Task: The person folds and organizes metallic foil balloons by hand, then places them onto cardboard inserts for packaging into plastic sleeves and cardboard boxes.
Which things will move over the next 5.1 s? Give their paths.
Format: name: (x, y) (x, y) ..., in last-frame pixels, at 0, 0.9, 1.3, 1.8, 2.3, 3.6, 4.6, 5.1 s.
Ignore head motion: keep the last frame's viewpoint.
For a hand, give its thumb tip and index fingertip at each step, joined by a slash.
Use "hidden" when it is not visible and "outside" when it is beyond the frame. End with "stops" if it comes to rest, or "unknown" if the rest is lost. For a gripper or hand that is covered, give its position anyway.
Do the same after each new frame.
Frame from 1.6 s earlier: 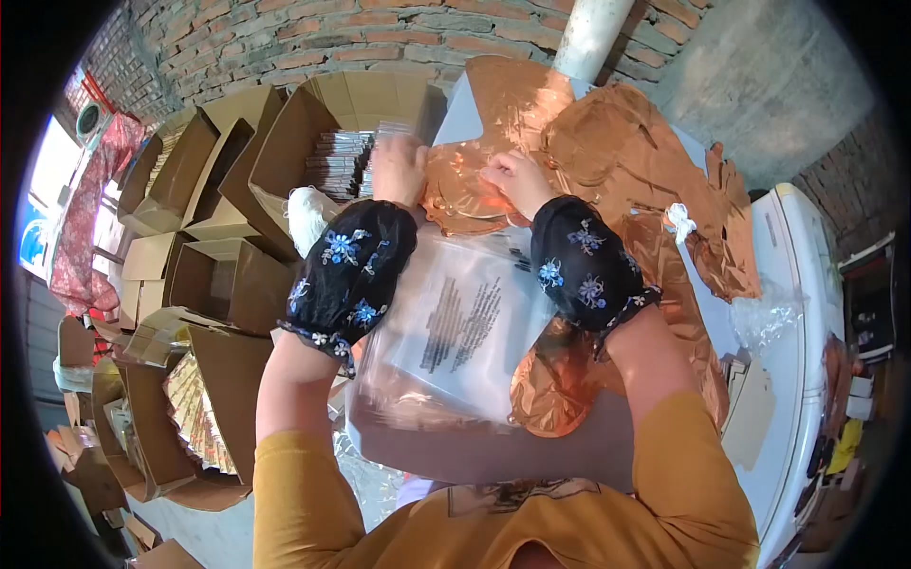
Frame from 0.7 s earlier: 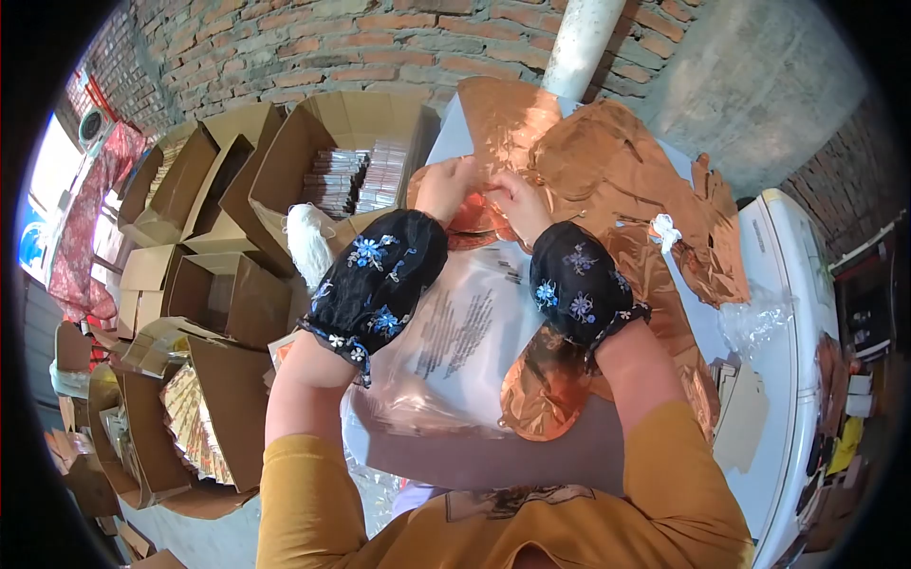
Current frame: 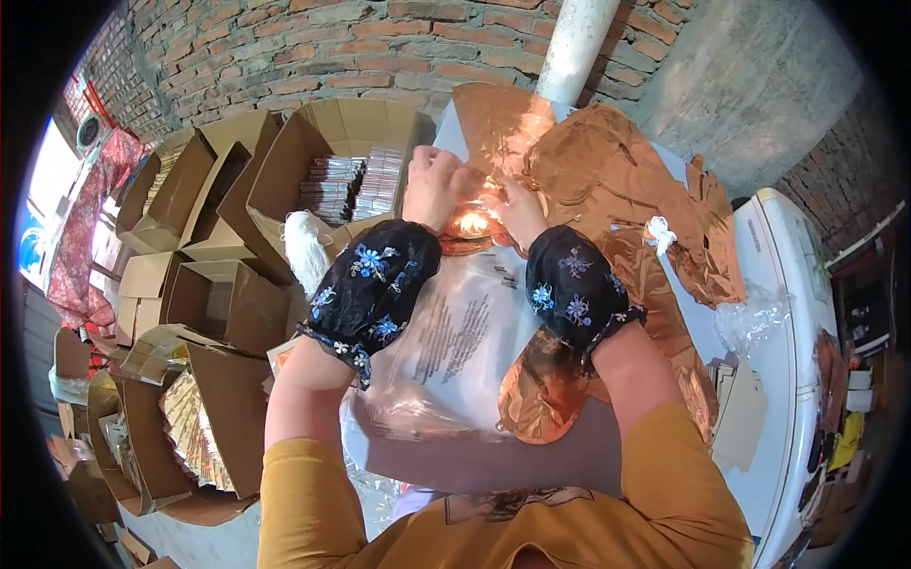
copper foil balloon with rounded lobes: (495, 164) (591, 38) (705, 91) (615, 382) (627, 385) (627, 377) (622, 381) (623, 384)
left hand: (457, 174)/(450, 167) (496, 228)/(502, 204) (499, 230)/(505, 210) (567, 347)/(562, 319) (601, 385)/(603, 364) (586, 381)/(587, 362) stops
right hand: (482, 196)/(483, 194) outside (764, 6)/outside (592, 435)/(591, 417) (570, 449)/(570, 425) (546, 445)/(552, 426) (539, 442)/(548, 427) (534, 467)/(561, 435)

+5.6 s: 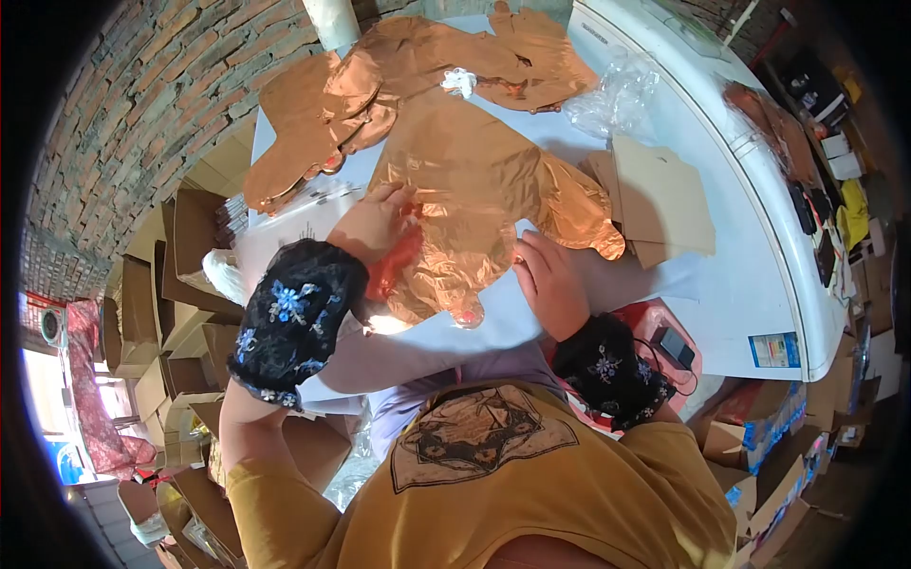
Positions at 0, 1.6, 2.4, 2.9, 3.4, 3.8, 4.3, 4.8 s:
copper foil letter balloon: (537, 63) (537, 63) (537, 63) (537, 63) (532, 58) (534, 55) (535, 59) (554, 52)
left hand: (410, 219)/(408, 189) (442, 221)/(437, 176) (393, 221)/(393, 174) (332, 273)/(327, 226) (329, 268)/(322, 228) (345, 266)/(341, 228) (349, 268)/(346, 231) (350, 275)/(349, 235)

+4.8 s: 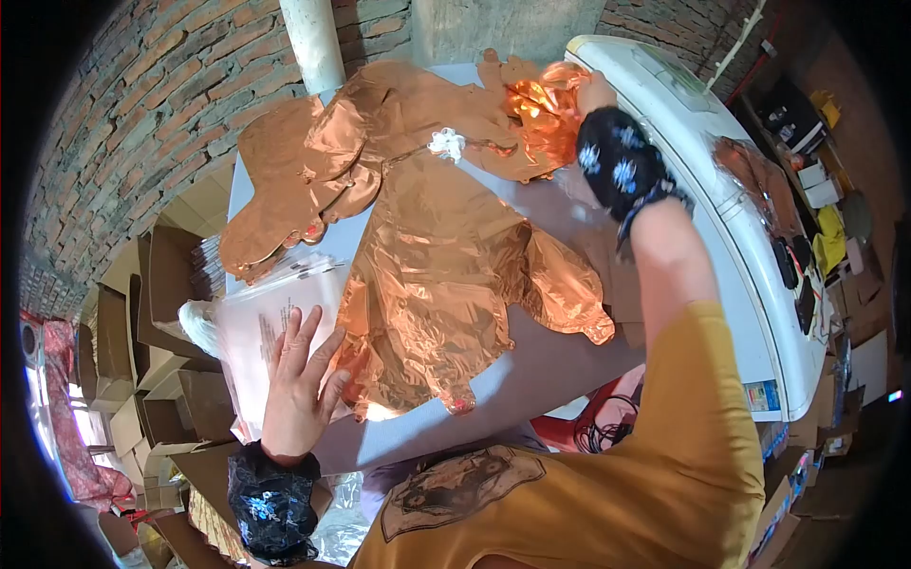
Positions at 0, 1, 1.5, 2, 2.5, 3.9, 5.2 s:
copper foil letter balloon: (547, 111) (485, 147) (456, 300) (454, 281) (449, 286) (449, 278) (442, 281)
left hand: (341, 374)/(338, 333) (394, 204)/(452, 216) (398, 201)/(435, 208) (402, 237)/(401, 221) (372, 234)/(374, 223) (368, 220)/(369, 207) (361, 218)/(362, 207)
right hand: (568, 81)/(577, 88) (433, 149)/(427, 126) (471, 418)/(463, 411) (451, 422)/(451, 410) (450, 418)/(444, 403) (434, 408)/(429, 390) (419, 411)/(412, 389)

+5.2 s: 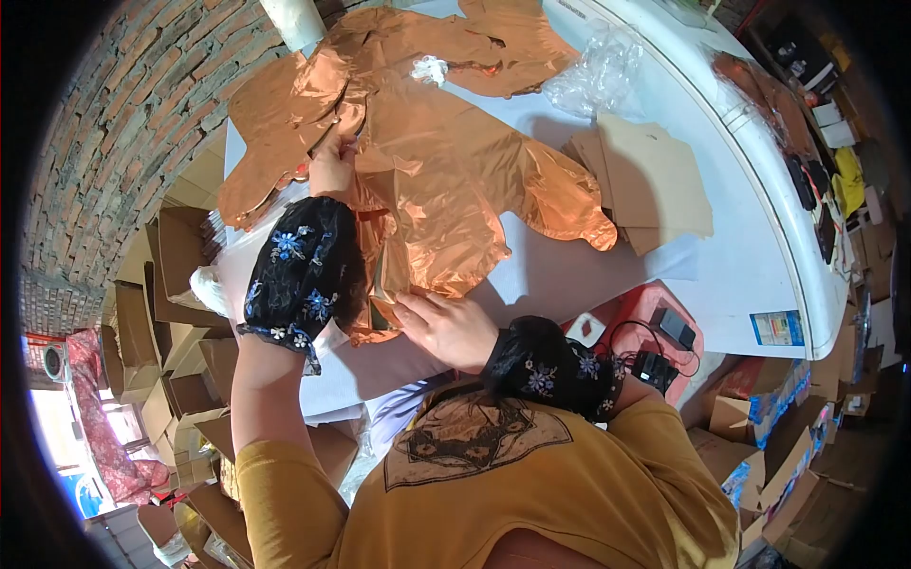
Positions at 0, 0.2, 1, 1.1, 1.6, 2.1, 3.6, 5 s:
copper foil letter balloon: (431, 196) (431, 195) (433, 195) (434, 194) (430, 197) (424, 205) (425, 210) (402, 231)
left hand: (348, 150)/(349, 140) (348, 151)/(349, 141) (357, 143)/(358, 132) (356, 143)/(358, 133) (352, 142)/(350, 137) (437, 305)/(438, 258) (511, 320)/(503, 265) (490, 298)/(465, 257)
right hand: (413, 329)/(404, 306) (411, 329)/(405, 306) (402, 329)/(400, 307) (403, 329)/(401, 307) (398, 337)/(397, 305) (493, 319)/(493, 307) (518, 278)/(520, 270) (440, 217)/(428, 202)

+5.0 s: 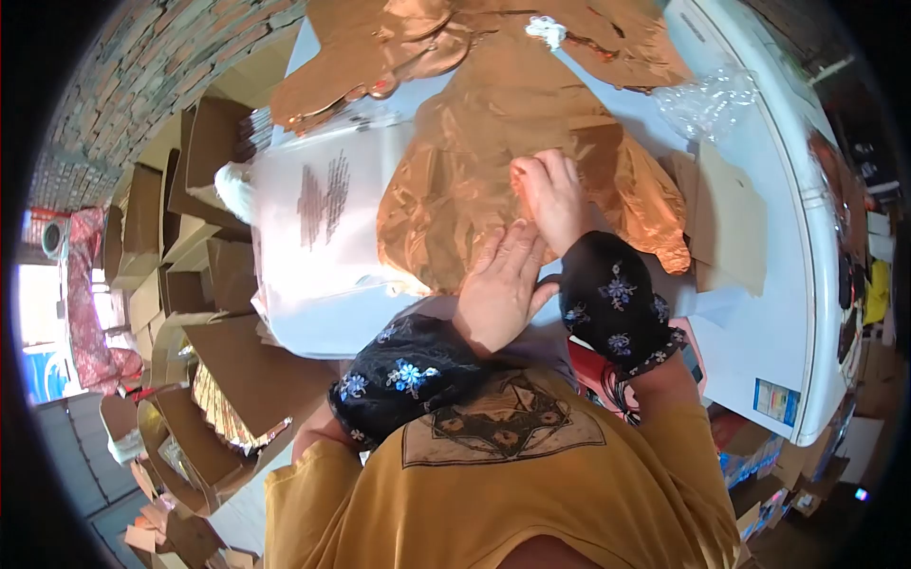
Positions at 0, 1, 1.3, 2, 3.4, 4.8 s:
copper foil letter balloon: (481, 185) (490, 195) (496, 197) (504, 197) (507, 193) (511, 192)
left hand: (554, 285)/(543, 235) (450, 224)/(417, 190) (470, 202)/(463, 204) (474, 229)/(485, 203) (486, 227)/(501, 196) (513, 236)/(511, 201)

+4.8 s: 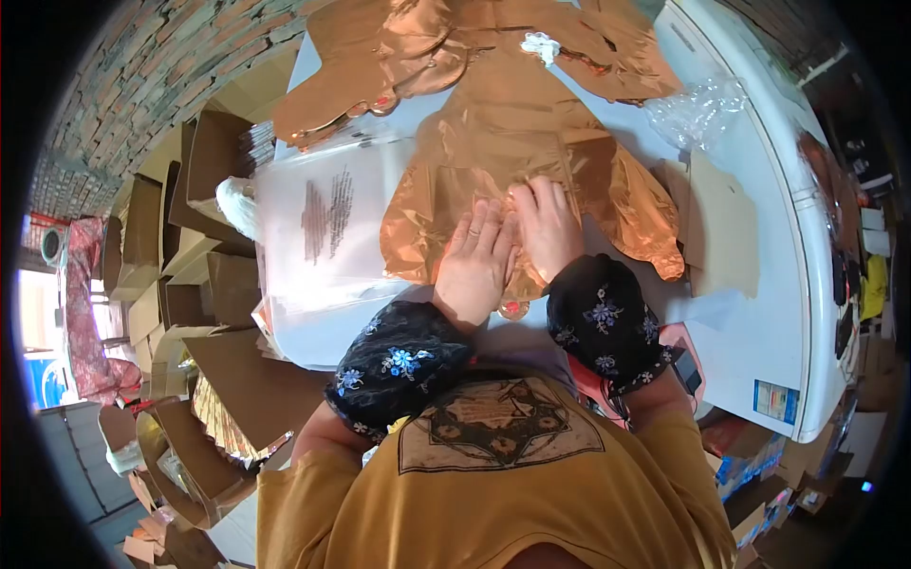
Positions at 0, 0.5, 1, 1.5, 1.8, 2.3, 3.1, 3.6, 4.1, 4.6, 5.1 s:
copper foil letter balloon: (510, 206) (510, 208) (508, 204) (521, 205) (523, 209) (532, 205) (536, 200) (536, 199) (535, 200) hidden hidden
copper foil letter A balloon: (538, 128) (538, 128) (521, 128) (544, 126) (542, 124) (540, 125) (543, 123) (545, 126) (545, 129) (548, 135) (554, 143)
left hand: (512, 248)/(510, 214) (417, 233)/(396, 194) (416, 237)/(383, 201) (484, 207)/(477, 206) (503, 196)/(498, 192) (468, 172)/(474, 144) (500, 182)/(503, 151) (503, 182)/(501, 150) (509, 181)/(509, 150) (517, 181)/(511, 148) (518, 178)/(512, 148)
right hand: (522, 208)/(516, 192) (523, 215)/(511, 198) (520, 216)/(510, 197) (523, 217)/(515, 198) (517, 221)/(521, 190) (511, 221)/(523, 185) (512, 220)/(515, 193) (514, 219)/(517, 196) (529, 219)/(522, 191) (565, 184)/(565, 172) (533, 233)/(539, 209)

